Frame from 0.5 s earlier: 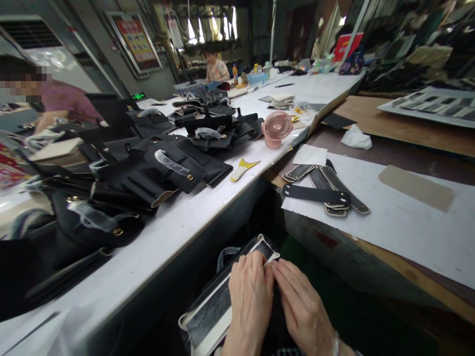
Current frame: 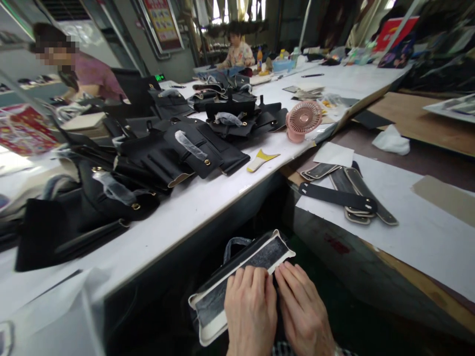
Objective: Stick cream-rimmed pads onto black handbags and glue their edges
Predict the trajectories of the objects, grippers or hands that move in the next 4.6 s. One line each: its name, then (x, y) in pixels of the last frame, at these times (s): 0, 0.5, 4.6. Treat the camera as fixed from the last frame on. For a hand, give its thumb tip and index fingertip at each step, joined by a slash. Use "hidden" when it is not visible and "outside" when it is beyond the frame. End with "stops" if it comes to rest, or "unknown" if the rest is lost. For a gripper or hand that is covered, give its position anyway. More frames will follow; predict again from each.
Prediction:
black handbag with cream-rimmed pad: (237, 282) (241, 279) (257, 253)
left hand: (263, 277)/(269, 287) (247, 292)/(255, 301) (294, 217)/(294, 255)
right hand: (287, 294)/(275, 272) (273, 308)/(261, 284) unknown

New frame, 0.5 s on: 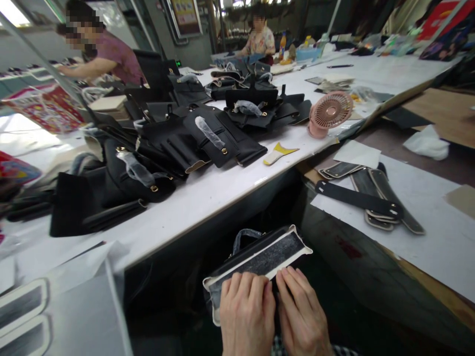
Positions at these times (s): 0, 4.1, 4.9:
black handbag with cream-rimmed pad: (256, 269) (274, 245) (266, 253)
yellow forked scraper: (280, 152) (280, 152) (293, 158)
left hand: (262, 282)/(269, 291) (318, 214)/(313, 252) (307, 247)/(312, 254)

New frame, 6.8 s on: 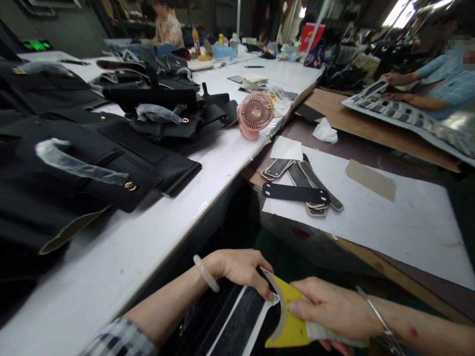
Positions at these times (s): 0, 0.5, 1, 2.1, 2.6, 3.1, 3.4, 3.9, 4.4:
black handbag with cream-rimmed pad: (236, 321) (235, 319) (235, 316) outside (233, 337) (240, 324) (240, 325) (242, 325) (240, 334)
yellow forked scraper: (295, 318) (287, 315) (278, 317) (260, 352) (294, 296) (277, 276) (260, 269) (240, 263) (268, 276)
left hand: (276, 309)/(271, 295) (276, 306)/(273, 293) (269, 299)/(270, 294) (277, 301)/(275, 285) (243, 281)/(252, 271) (246, 279)/(256, 269) (245, 278)/(255, 273) (244, 279)/(254, 284) (241, 280)/(228, 249)
right hand: (290, 307)/(293, 317) (284, 309)/(287, 324) (276, 311)/(279, 329) (257, 329)/outside (274, 282)/(265, 295) (266, 266)/(252, 267) unknown

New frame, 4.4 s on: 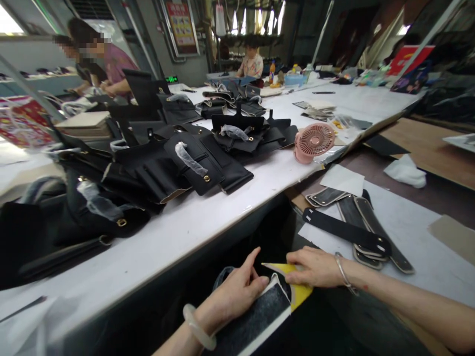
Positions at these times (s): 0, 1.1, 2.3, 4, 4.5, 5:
black handbag with cream-rimmed pad: (256, 318) (262, 318) (241, 328) hidden hidden outside
yellow forked scraper: (294, 281) (292, 285) (290, 261) (189, 323) (160, 343) (158, 355)
left hand: (268, 277)/(261, 250) (269, 275)/(273, 286) (270, 281)/(276, 282) unknown
right hand: (286, 274)/(296, 274) (268, 259)/(281, 266) (278, 272)/(272, 264) (170, 322)/(194, 307) outside/(158, 335) outside/(153, 343)

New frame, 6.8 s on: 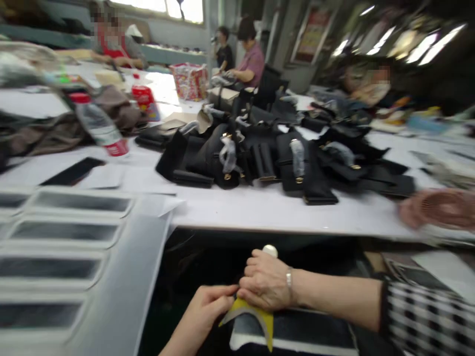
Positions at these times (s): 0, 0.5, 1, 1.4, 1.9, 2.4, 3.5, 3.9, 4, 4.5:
black handbag with cream-rimmed pad: (293, 331) (293, 330) (293, 330) (289, 320) (292, 330) (297, 342) hidden hidden hidden (290, 327)
yellow forked scraper: (252, 310) (247, 293) (242, 278) (238, 283) (276, 246) (239, 290) (237, 353) outside outside outside

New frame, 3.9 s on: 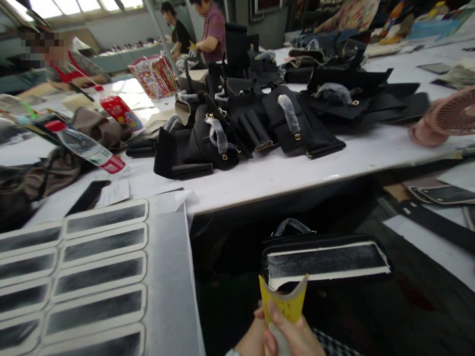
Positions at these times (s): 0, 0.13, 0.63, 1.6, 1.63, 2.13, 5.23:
black handbag with cream-rimmed pad: hidden hidden (323, 266) (330, 252) (331, 252) (325, 255) (325, 255)
yellow forked scraper: (283, 307) (282, 303) (289, 293) (301, 275) (301, 276) (351, 256) (318, 157)
black base panel with metal studs: (442, 224) (442, 224) (442, 224) (442, 224) (442, 224) (442, 224) (394, 300)

